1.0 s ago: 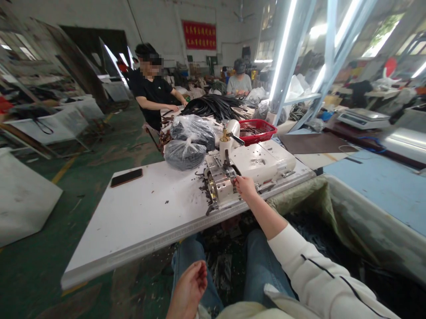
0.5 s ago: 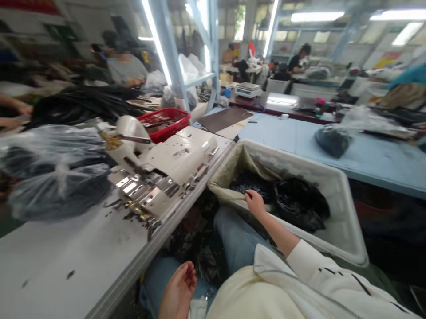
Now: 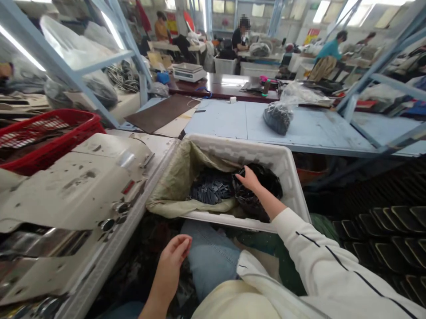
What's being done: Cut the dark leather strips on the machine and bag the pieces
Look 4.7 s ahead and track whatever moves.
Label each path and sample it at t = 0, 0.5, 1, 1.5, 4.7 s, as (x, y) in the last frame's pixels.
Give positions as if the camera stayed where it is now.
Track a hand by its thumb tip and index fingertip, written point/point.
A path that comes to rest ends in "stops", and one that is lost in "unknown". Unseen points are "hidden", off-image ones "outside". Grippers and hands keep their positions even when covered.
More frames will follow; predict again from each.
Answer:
black plastic bag: (258, 188) (257, 182) (269, 173) (276, 180) (265, 184)
left hand: (191, 240)/(190, 239) (258, 210)/(263, 207) (268, 205)/(273, 202) (265, 221)/(267, 222) (211, 186)/(203, 182)
right hand: (238, 176)/(242, 167) (275, 165)/(274, 157) (302, 161)/(301, 155) (312, 160)/(307, 163) (209, 181)/(212, 182)

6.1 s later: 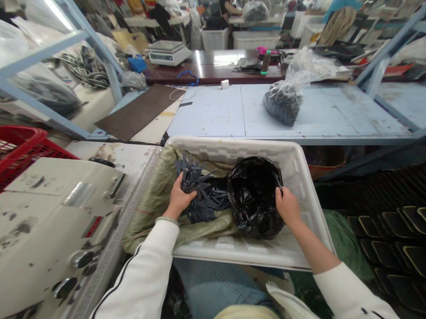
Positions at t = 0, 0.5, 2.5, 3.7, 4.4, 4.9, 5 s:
black plastic bag: (255, 197) (256, 208) (258, 188) (265, 192) (261, 191) stops
handful of dark leather pieces: (190, 175) (250, 169) (254, 189) hidden hidden hidden hidden
handful of dark leather pieces: hidden hidden (212, 193) (269, 182) hidden hidden hidden
left hand: (196, 191)/(185, 172) (250, 183)/(240, 164) (211, 186)/(209, 182) (269, 190)/(271, 187) (222, 188)/(221, 188) (229, 189)/(220, 181) (231, 192)/(224, 183)
right hand: (278, 189)/(277, 193) (271, 190)/(269, 191) (285, 179)/(284, 190) (283, 180)/(277, 186) stops

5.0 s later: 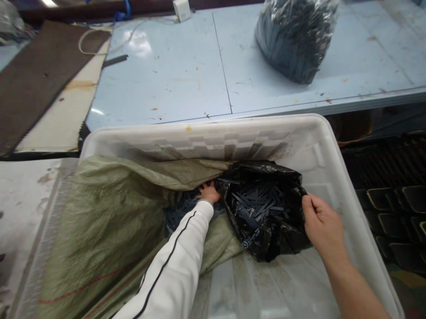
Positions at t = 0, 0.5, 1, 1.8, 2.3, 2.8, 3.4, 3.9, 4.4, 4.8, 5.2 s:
black plastic bag: (266, 210) (265, 209) (270, 215) (275, 206) (270, 210) (266, 209) (267, 209) (278, 220) (281, 208) (275, 214) (272, 211)
handful of dark leather pieces: hidden (211, 201) (188, 209) (283, 202) hidden hidden hidden hidden hidden hidden hidden
handful of dark leather pieces: hidden hidden hidden hidden hidden (205, 205) (202, 202) (242, 203) (276, 193) hidden hidden
left hand: (222, 193)/(212, 181) (218, 194)/(213, 190) (178, 217)/(178, 214) (286, 214)/(297, 213) (188, 212)/(170, 209) (212, 218)/(203, 193) (186, 211)/(189, 202) (224, 211)/(228, 201) (286, 208)/(294, 206) (190, 215)/(182, 210) (192, 212)/(173, 201)
right hand: (305, 197)/(296, 195) (303, 196)/(294, 197) (310, 200)/(295, 200) (311, 202)/(296, 198) (307, 201)/(297, 199) (302, 200)/(296, 198) (304, 199)/(296, 198) (312, 201)/(297, 201) (310, 201)/(298, 201) (304, 206)/(295, 200) (301, 203)/(299, 196)

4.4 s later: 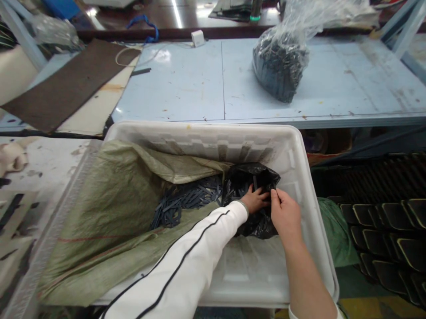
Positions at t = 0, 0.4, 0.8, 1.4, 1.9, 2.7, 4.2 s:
handful of dark leather pieces: hidden hidden hidden (198, 193) (199, 196) (255, 195) hidden
left hand: (264, 204)/(271, 204) (181, 203)/(175, 199) (184, 203)/(169, 191) (192, 200)/(196, 182) (184, 208)/(188, 201) (266, 207)/(271, 206) (225, 203)/(230, 205)
right hand: (272, 191)/(267, 194) (268, 195)/(266, 193) (268, 194)/(270, 191) (267, 192)/(270, 191) (269, 192)/(268, 191) (279, 193)/(274, 191) (276, 203)/(281, 212)

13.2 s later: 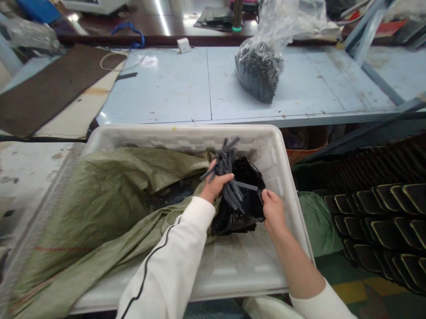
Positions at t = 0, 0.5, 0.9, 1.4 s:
black plastic bag: (241, 200) (247, 190) (244, 193) (245, 195)
handful of dark leather pieces: (226, 173) (239, 200) stops
left hand: (231, 176)/(225, 163) (250, 209)/(250, 197) (232, 193)/(230, 194) (218, 191)/(221, 192)
right hand: (265, 188)/(260, 196) (272, 187)/(268, 197) (274, 187)/(270, 196) (280, 188)/(277, 199)

